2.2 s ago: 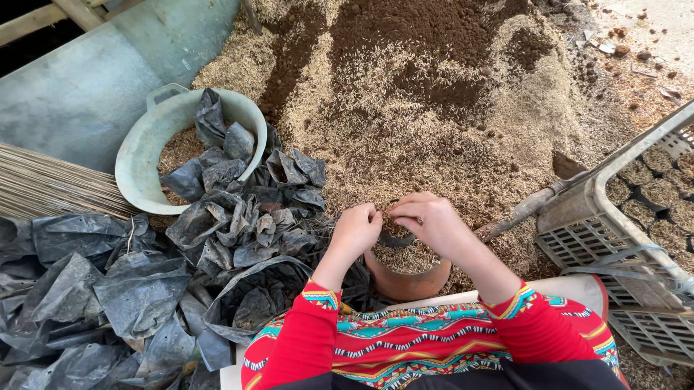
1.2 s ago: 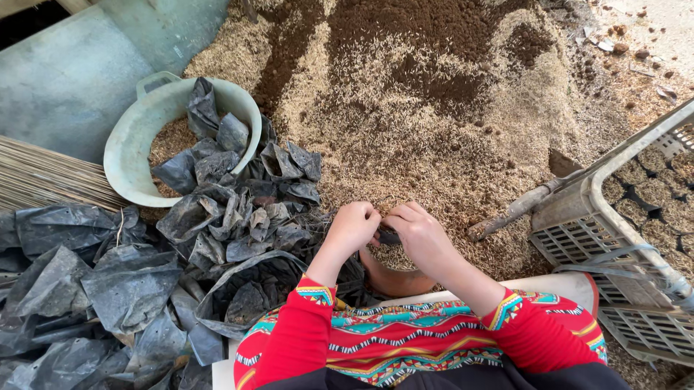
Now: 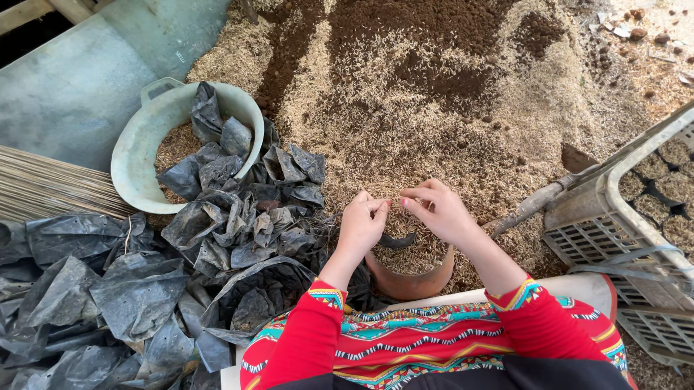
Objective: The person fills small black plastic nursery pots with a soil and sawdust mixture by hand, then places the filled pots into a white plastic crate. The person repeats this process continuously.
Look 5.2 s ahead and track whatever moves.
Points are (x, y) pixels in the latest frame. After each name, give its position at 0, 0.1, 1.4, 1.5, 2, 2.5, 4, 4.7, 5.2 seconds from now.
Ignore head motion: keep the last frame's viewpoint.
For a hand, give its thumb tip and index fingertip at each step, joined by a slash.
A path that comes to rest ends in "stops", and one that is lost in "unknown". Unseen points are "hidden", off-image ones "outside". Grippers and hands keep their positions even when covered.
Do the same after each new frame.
small black plastic nursery pot: (397, 223) (399, 227) (430, 205) (452, 194) outside outside hidden hidden hidden
small black plastic nursery pot: hidden hidden hidden hidden hidden hidden (307, 200) (308, 194) (326, 176)
left hand: (388, 204)/(389, 204) (389, 205)/(390, 205) (387, 194)/(396, 191) (387, 194)/(398, 193) (385, 185)/(399, 197) (410, 206)/(416, 220) (291, 214)/(297, 208) (305, 209)/(306, 194) (325, 186)/(322, 186)
right hand: (405, 206)/(403, 197) (399, 212)/(399, 205) (450, 194)/(447, 208) (474, 177)/(458, 190) outside outside (394, 232)/(383, 227) (393, 256)/(380, 250) (397, 253)/(383, 247)

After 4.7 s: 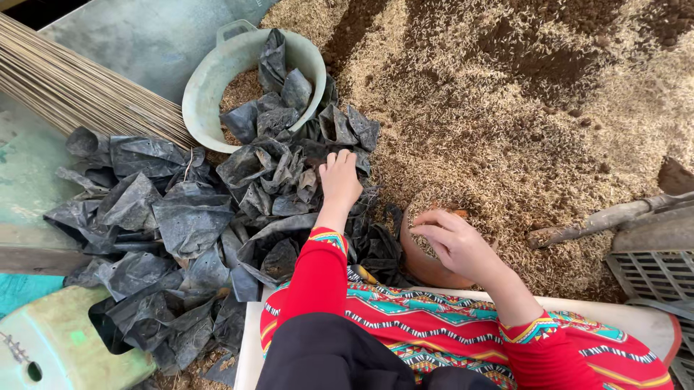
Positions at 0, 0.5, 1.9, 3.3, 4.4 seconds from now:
small black plastic nursery pot: (356, 163) (377, 147) (403, 162) (445, 202) (445, 201)
left hand: (350, 177)/(353, 163) (374, 157)/(371, 157) (387, 163)/(395, 155) (427, 194)/(443, 188) (430, 196)/(441, 187)
right hand: (429, 241)/(416, 233) (433, 240)/(420, 230) (410, 173)/(413, 155) (486, 144)/(495, 148) (464, 172)/(463, 163)

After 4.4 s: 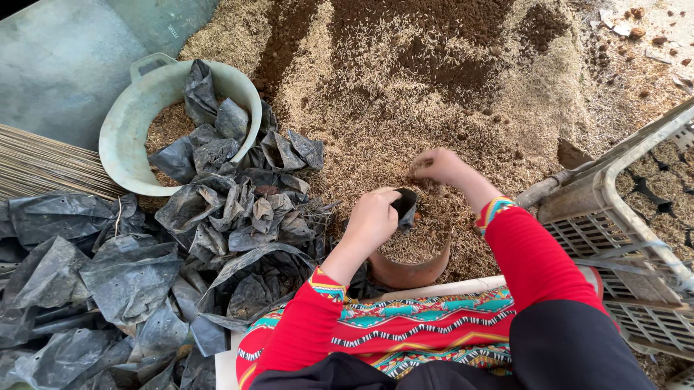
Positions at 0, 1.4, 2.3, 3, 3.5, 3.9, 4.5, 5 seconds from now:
right hand: (413, 178)/(410, 169) (410, 171)/(428, 164) (408, 202)/(397, 183) (448, 190)/(467, 188) (399, 190)/(399, 174) (399, 173)/(391, 165) (404, 199)/(403, 188) (406, 215)/(399, 198)

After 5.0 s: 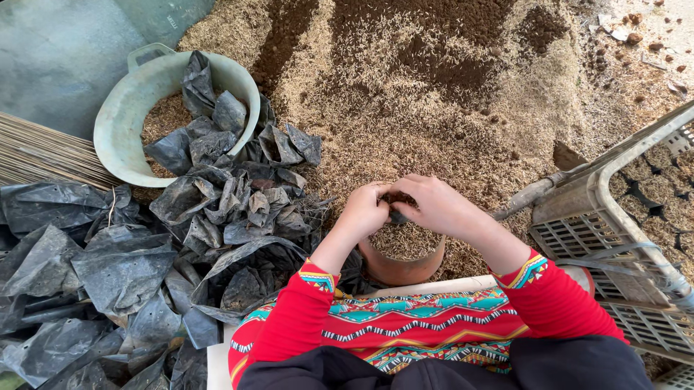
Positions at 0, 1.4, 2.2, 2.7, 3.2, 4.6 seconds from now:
left hand: (382, 205)/(397, 192) (392, 218)/(403, 212) (390, 225)/(394, 216) (384, 194)/(378, 187) (383, 201)/(386, 191) (391, 194)/(391, 191)
right hand: (398, 209)/(391, 191) (399, 194)/(399, 186) (436, 189)/(433, 183) (428, 196)/(443, 204) (394, 189)/(390, 178) (424, 153)/(442, 143)

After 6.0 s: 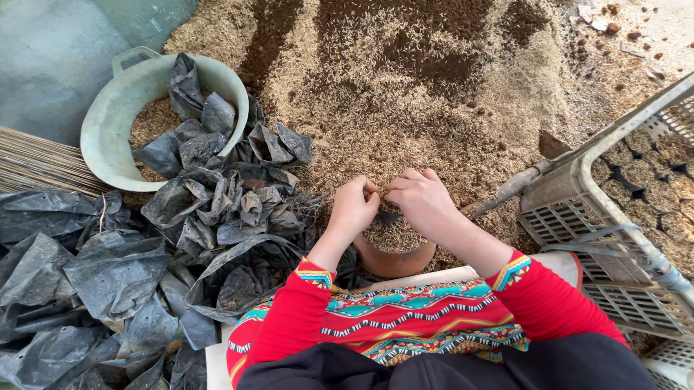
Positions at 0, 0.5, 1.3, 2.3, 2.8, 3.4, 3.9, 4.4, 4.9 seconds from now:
left hand: (375, 195)/(372, 193) (374, 193)/(371, 189) (384, 194)/(384, 189) (377, 200)/(380, 212) (380, 202)/(381, 212) (370, 194)/(365, 200) (382, 189)/(384, 185) (376, 221)/(383, 207) (377, 205)/(376, 218)
right hand: (402, 206)/(391, 202) (388, 207)/(380, 199) (416, 187)/(410, 180) (394, 202)/(386, 195) (393, 201)/(382, 195) (404, 198)/(397, 190) (406, 206)/(392, 196) (411, 215)/(409, 200) (389, 213)/(384, 203)

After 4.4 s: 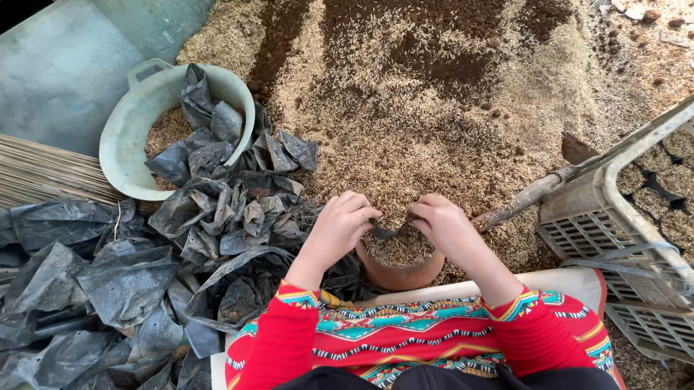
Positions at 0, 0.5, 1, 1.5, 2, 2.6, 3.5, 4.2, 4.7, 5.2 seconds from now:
small black plastic nursery pot: (388, 220) (384, 227) (388, 219) (386, 226) (383, 215) (384, 217) (393, 209) (430, 204) outside outside
left hand: (372, 230)/(379, 215) (377, 211)/(376, 225) (379, 207)/(386, 219) (380, 211)/(387, 225) (373, 198)/(365, 201) (377, 193)/(376, 201) (371, 189)/(375, 215) (427, 180)/(424, 182) (643, 169)/(649, 192) (423, 191)/(427, 190)
right hand: (410, 223)/(408, 208) (385, 222)/(380, 211) (390, 206)/(381, 197) (386, 220)/(380, 214) (399, 209)/(392, 198) (401, 211)/(390, 202) (400, 196)/(403, 204) (443, 187)/(438, 193) outside outside

